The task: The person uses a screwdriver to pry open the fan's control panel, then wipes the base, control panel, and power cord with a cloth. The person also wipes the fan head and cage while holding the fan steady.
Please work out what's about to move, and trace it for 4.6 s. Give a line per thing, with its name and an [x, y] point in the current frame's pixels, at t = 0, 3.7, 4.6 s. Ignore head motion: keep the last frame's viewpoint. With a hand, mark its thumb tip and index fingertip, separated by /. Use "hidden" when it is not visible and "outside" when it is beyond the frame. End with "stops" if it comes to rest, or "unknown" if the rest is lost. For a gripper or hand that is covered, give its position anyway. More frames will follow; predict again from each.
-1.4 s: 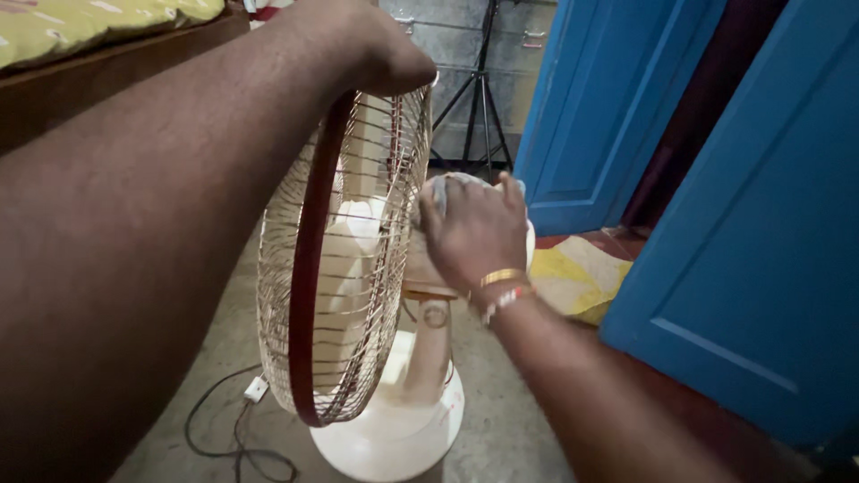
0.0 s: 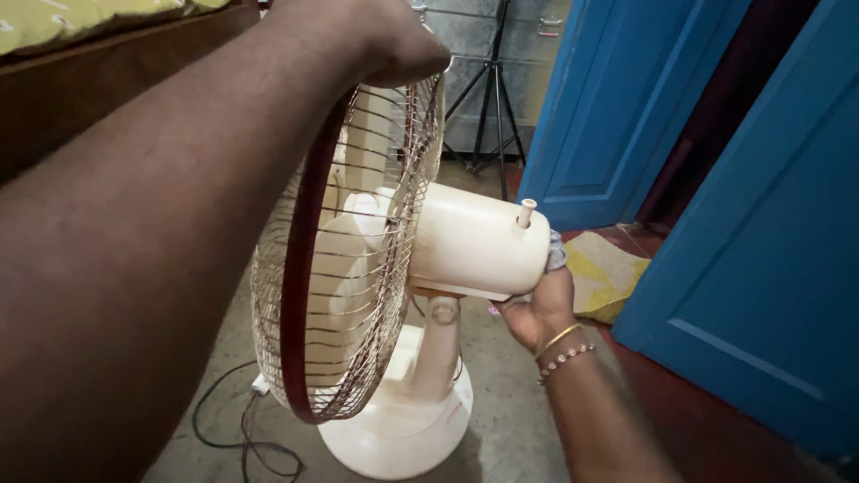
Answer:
patterned blue and pink cloth: [553, 255] [451, 324] [430, 370]
left hand: [413, 49]/[384, 54] [449, 71]/[405, 16] [404, 244]/[356, 102]
right hand: [538, 232]/[514, 226] [449, 336]/[461, 300] [447, 366]/[448, 344]

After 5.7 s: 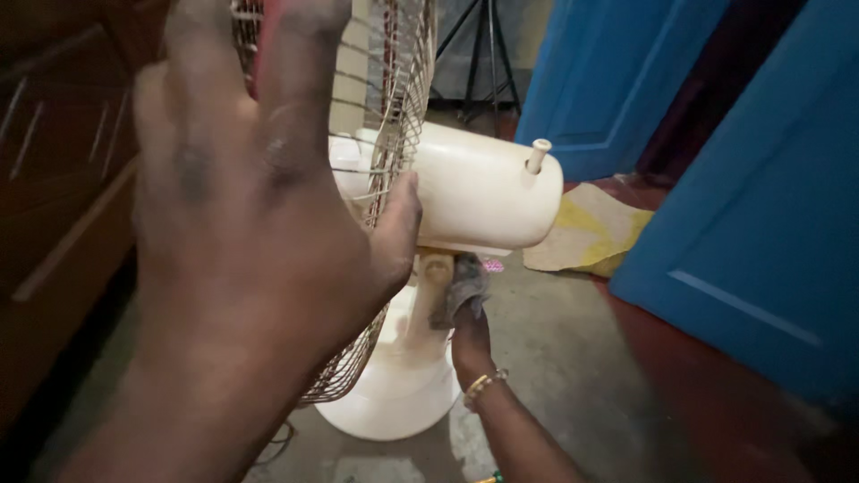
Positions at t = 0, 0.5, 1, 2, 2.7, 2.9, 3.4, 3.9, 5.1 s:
patterned blue and pink cloth: [463, 291] [465, 341] [470, 362] [589, 383] [563, 420] [571, 412] [587, 374] hidden [588, 304]
black power cord with white plug: [278, 443] [278, 443] [278, 443] [544, 332] [539, 352] [541, 352] [553, 327] [559, 313] [518, 330]
green and yellow screwdriver: [489, 479] [489, 479] [489, 479] [489, 479] outside outside outside stops
left hand: [386, 191]/outside [350, 198]/[283, 56] [365, 323]/[316, 247] [528, 364]/[522, 354] outside/[392, 477] outside/[382, 465] [543, 327]/[528, 328] [555, 327]/[546, 323] [506, 339]/[493, 324]
right hand: [455, 304]/[455, 290] [460, 353]/[470, 341] [473, 334]/[485, 346] [610, 328]/[583, 328] [553, 361]/[564, 381] [557, 354]/[565, 373] [596, 314]/[583, 339] [518, 342]/[493, 329] [624, 289]/[594, 283]

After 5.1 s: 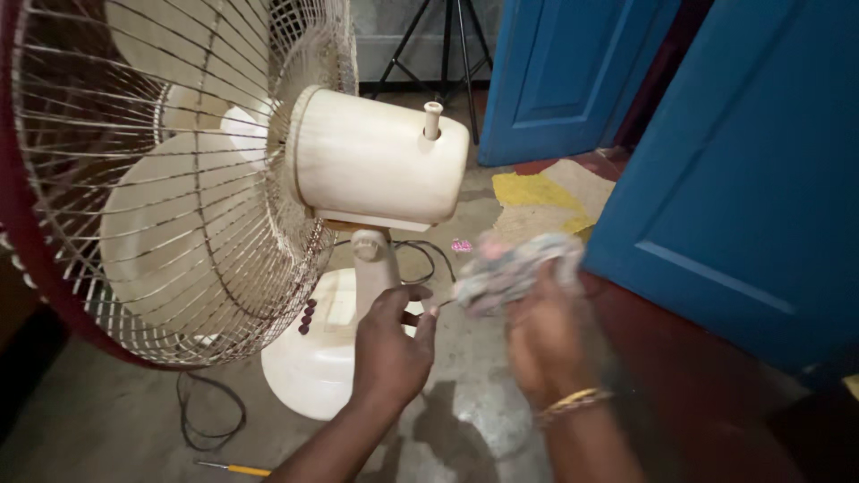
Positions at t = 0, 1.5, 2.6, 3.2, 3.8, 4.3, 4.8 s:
patterned blue and pink cloth: [517, 274] [538, 291] [514, 294] [606, 286] [518, 293] [568, 278] [530, 289]
black power cord with white plug: [446, 303] [471, 343] [430, 312] [419, 326] [444, 321] [415, 314] [458, 389]
left hand: [436, 313]/[425, 298] [482, 361]/[468, 367] [439, 330]/[425, 290] [284, 354]/[275, 357] [449, 331]/[439, 323] [323, 349]/[317, 344] [277, 367]/[258, 348]
right hand: [552, 257]/[523, 252] [587, 263]/[549, 257] [565, 276]/[527, 259] [660, 268]/[630, 257] [564, 259]/[529, 258] [625, 256]/[589, 243] [567, 255]/[527, 248]

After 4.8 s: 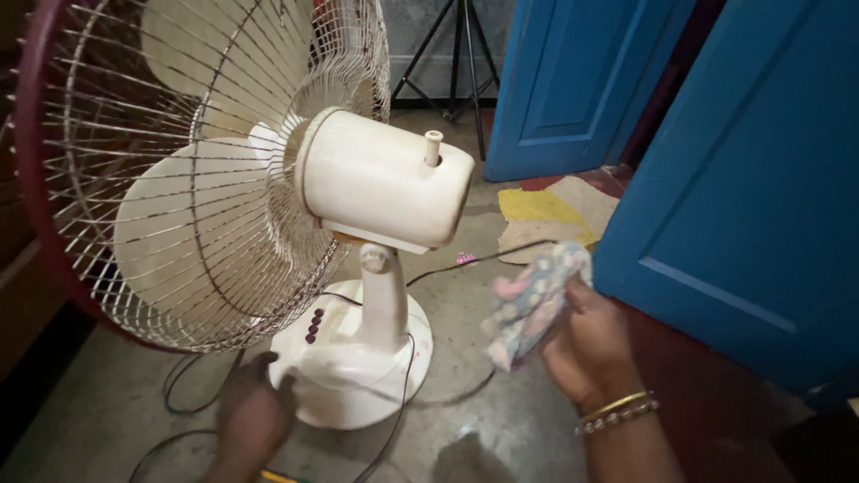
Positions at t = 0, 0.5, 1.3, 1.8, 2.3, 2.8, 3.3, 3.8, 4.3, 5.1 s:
patterned blue and pink cloth: [536, 302] [499, 310] [603, 291] [529, 310] [490, 316] [561, 298] [501, 312] [486, 308] [587, 301] [512, 312]
black power cord with white plug: [463, 394] [451, 399] [410, 335] [457, 353] [443, 342] [410, 333] [435, 379] [424, 338] [408, 353] [444, 366]
left hand: [291, 368]/[274, 349] [458, 347]/[456, 369] [266, 374]/[255, 382] [293, 355]/[270, 352] [452, 337]/[448, 343] [305, 364]/[298, 373] [339, 371]/[321, 341] [425, 345]/[400, 342] [255, 392]/[234, 408] [446, 374]/[419, 397]
right hand: [571, 270]/[533, 263] [524, 278]/[492, 269] [642, 259]/[614, 254] [564, 279]/[527, 275] [521, 283]/[487, 265] [601, 270]/[568, 251] [527, 278]/[497, 266] [526, 283]/[500, 267] [630, 282]/[604, 262] [541, 287]/[511, 271]

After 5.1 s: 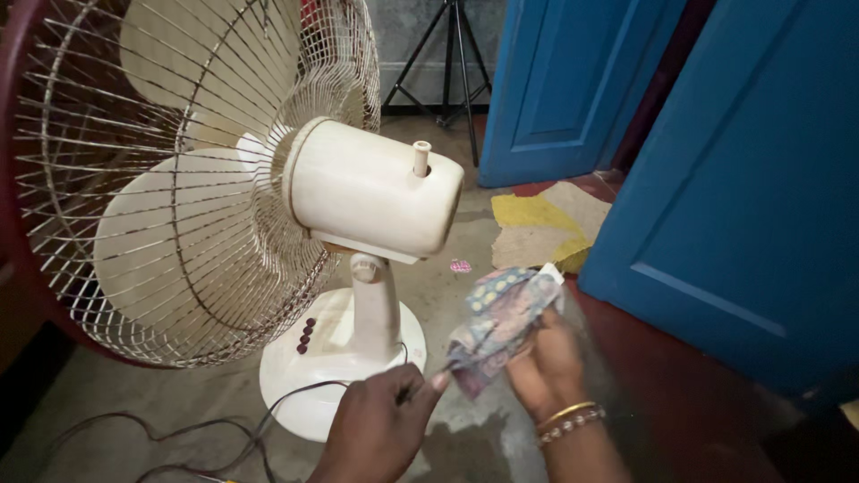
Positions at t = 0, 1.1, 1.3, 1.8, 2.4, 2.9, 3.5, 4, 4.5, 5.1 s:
patterned blue and pink cloth: [502, 319] [473, 355] [497, 394] [430, 458] stops
black power cord with white plug: [436, 374] [389, 377] [371, 384] [327, 371] [272, 276] [271, 277] [281, 270] stops
white table fan with red-rimmed cage: [286, 192] [286, 192] [286, 192] [286, 192] [305, 198] [304, 198] [308, 199] stops
left hand: [438, 382]/[411, 406] [365, 281]/[381, 285] [377, 299]/[387, 306] [358, 265]/[337, 248] [291, 70]/outside [294, 24]/outside [292, 21]/outside [302, 19]/outside [300, 18]/outside [302, 18]/outside
right hand: [532, 293]/[503, 277] [497, 305]/[496, 312] [486, 373]/[491, 346] [439, 299]/[490, 247] [386, 232]/[419, 121] [390, 249]/[424, 132] [421, 157]/[427, 145] [426, 145]/[440, 150] [395, 267]/[427, 130] [426, 165]/[428, 146]

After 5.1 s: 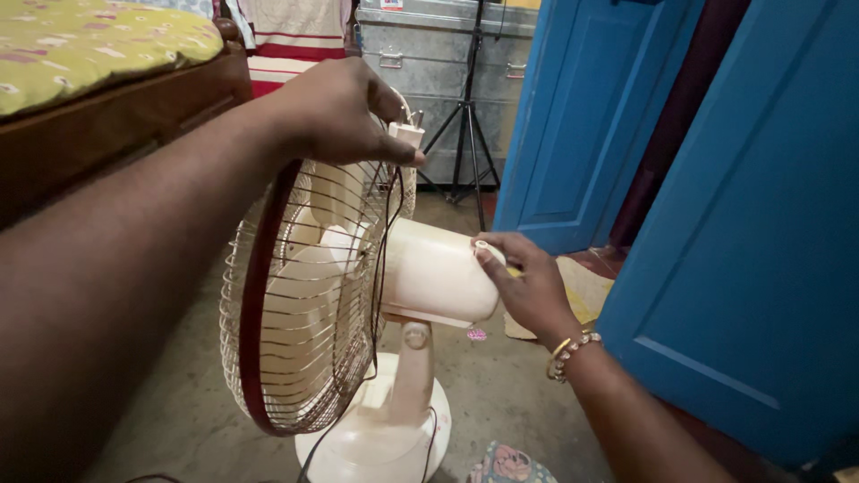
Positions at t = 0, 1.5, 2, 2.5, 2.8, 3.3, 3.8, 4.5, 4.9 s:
patterned blue and pink cloth: [510, 466] [510, 466] [495, 465] [517, 402] [502, 247] [493, 254] [462, 254] [501, 276] [457, 352]
left hand: [415, 164]/[387, 111] [416, 164]/[392, 125] [413, 157]/[388, 116] [417, 171]/[395, 125] [416, 158]/[395, 122] [415, 156]/[394, 127] [409, 149]/[383, 135] [414, 156]/[390, 131] [412, 153]/[392, 132]
right hand: [477, 254]/[476, 239] [481, 242]/[477, 240] [480, 468]/[501, 458] [556, 388]/[546, 379] [498, 284]/[501, 249] [405, 221]/[418, 228] [425, 299]/[438, 255] [469, 233]/[455, 237] [504, 278]/[483, 268]

